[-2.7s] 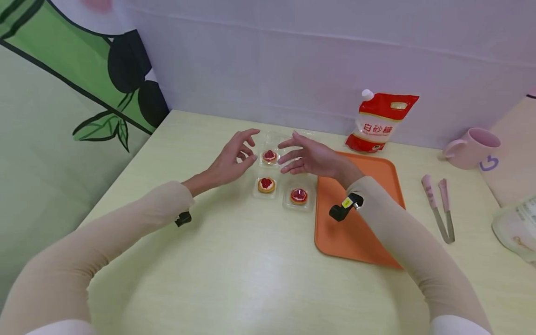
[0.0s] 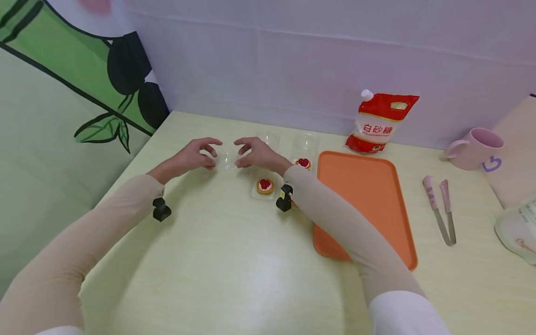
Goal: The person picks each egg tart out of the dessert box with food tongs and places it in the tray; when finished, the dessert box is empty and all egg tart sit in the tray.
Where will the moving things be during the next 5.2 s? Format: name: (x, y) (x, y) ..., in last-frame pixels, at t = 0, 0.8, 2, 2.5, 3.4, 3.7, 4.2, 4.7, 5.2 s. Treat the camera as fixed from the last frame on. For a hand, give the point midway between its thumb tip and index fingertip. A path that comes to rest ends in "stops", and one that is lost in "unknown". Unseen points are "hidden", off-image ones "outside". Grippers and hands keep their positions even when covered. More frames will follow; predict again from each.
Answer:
left hand: (212, 154) (214, 157) (216, 139) (266, 165) (289, 196) stops
right hand: (228, 154) (228, 158) (278, 141) (301, 164) (298, 193) (296, 196) stops

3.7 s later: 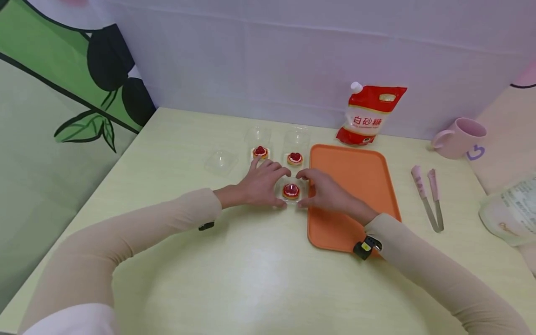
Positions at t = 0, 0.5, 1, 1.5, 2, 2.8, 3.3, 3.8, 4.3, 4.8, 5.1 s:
clear plastic dome lid: (291, 190) (291, 190) (290, 190) (290, 190) (291, 190) (291, 189) (294, 189) (309, 182) (321, 181) (322, 163) (305, 151)
left hand: (281, 190) (282, 190) (282, 190) (282, 190) (282, 190) (282, 189) (284, 190) (285, 189) (285, 191) (282, 180) (277, 141)
right hand: (288, 191) (286, 193) (286, 192) (287, 192) (285, 193) (286, 190) (288, 188) (304, 183) (315, 183) (314, 165) (301, 150)

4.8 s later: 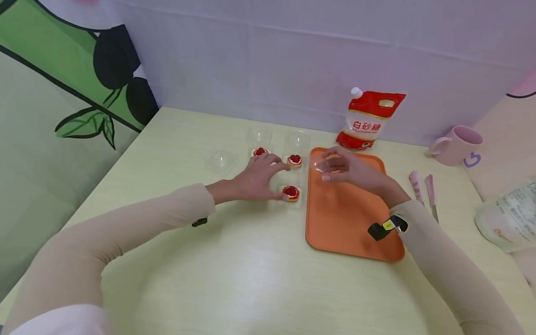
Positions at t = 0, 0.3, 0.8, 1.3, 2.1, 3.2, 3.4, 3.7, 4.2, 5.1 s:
clear plastic dome lid: (322, 166) (305, 153) (281, 148) (246, 141) (218, 146) (208, 182) stops
left hand: (282, 181) (278, 142) (262, 133) (229, 129) (203, 138) (192, 173) (194, 172) (198, 169) (197, 170) (192, 171)
right hand: (314, 167) (301, 152) (274, 139) (245, 136) (220, 146) (207, 180) (209, 179) (213, 175) (211, 176) (215, 172)

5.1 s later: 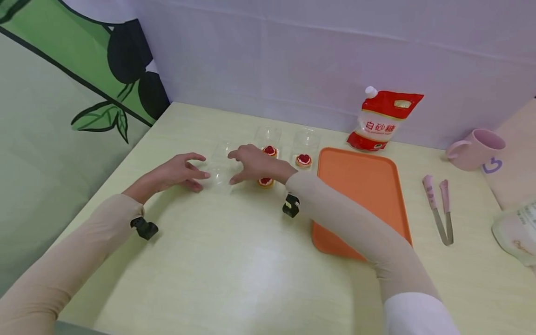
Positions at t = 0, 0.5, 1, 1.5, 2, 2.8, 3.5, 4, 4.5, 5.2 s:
pink-tipped metal tongs: (439, 208) (439, 208) (439, 208) (439, 208) (439, 214) (440, 214) (433, 216) (435, 212) (439, 212) (465, 187)
left hand: (201, 167) (194, 145) (246, 143) (259, 152) stops
right hand: (223, 169) (272, 150) (353, 144) (398, 167) (419, 190) (421, 203) (428, 207) (425, 211) (431, 210) (448, 188)

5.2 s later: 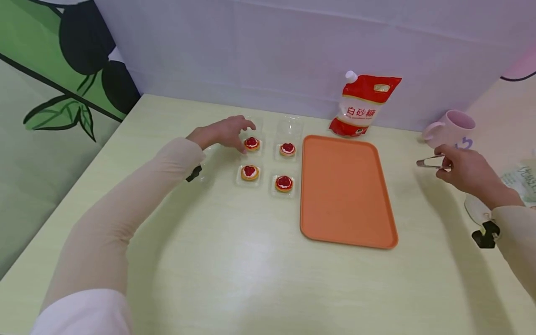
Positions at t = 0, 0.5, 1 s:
pink-tipped metal tongs: (444, 163) (456, 131) (407, 129)
right hand: (426, 165) (420, 135) (385, 123)

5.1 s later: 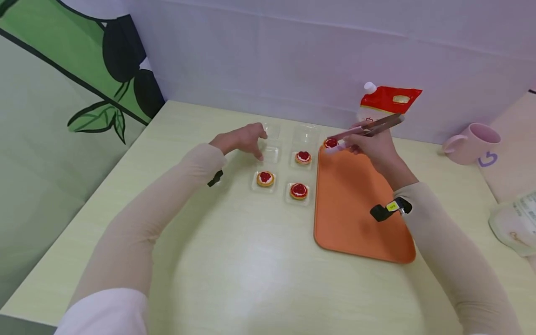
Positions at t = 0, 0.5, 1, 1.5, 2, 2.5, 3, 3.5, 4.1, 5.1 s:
pink-tipped metal tongs: (365, 130) (379, 136) (377, 143) (373, 145) (379, 142) (382, 141) (373, 143) (345, 146) (309, 150) (286, 158)
egg tart with red topping: (332, 143) (345, 148) (347, 155) stops
left hand: (258, 148) (258, 148) (259, 148) (258, 148) (258, 148) (259, 148) (258, 145) (253, 165) (252, 174) (253, 175)
right hand: (339, 131) (356, 131) (355, 138) (353, 141) (358, 136) (359, 133) (350, 137) (320, 148) (286, 154) (268, 164)

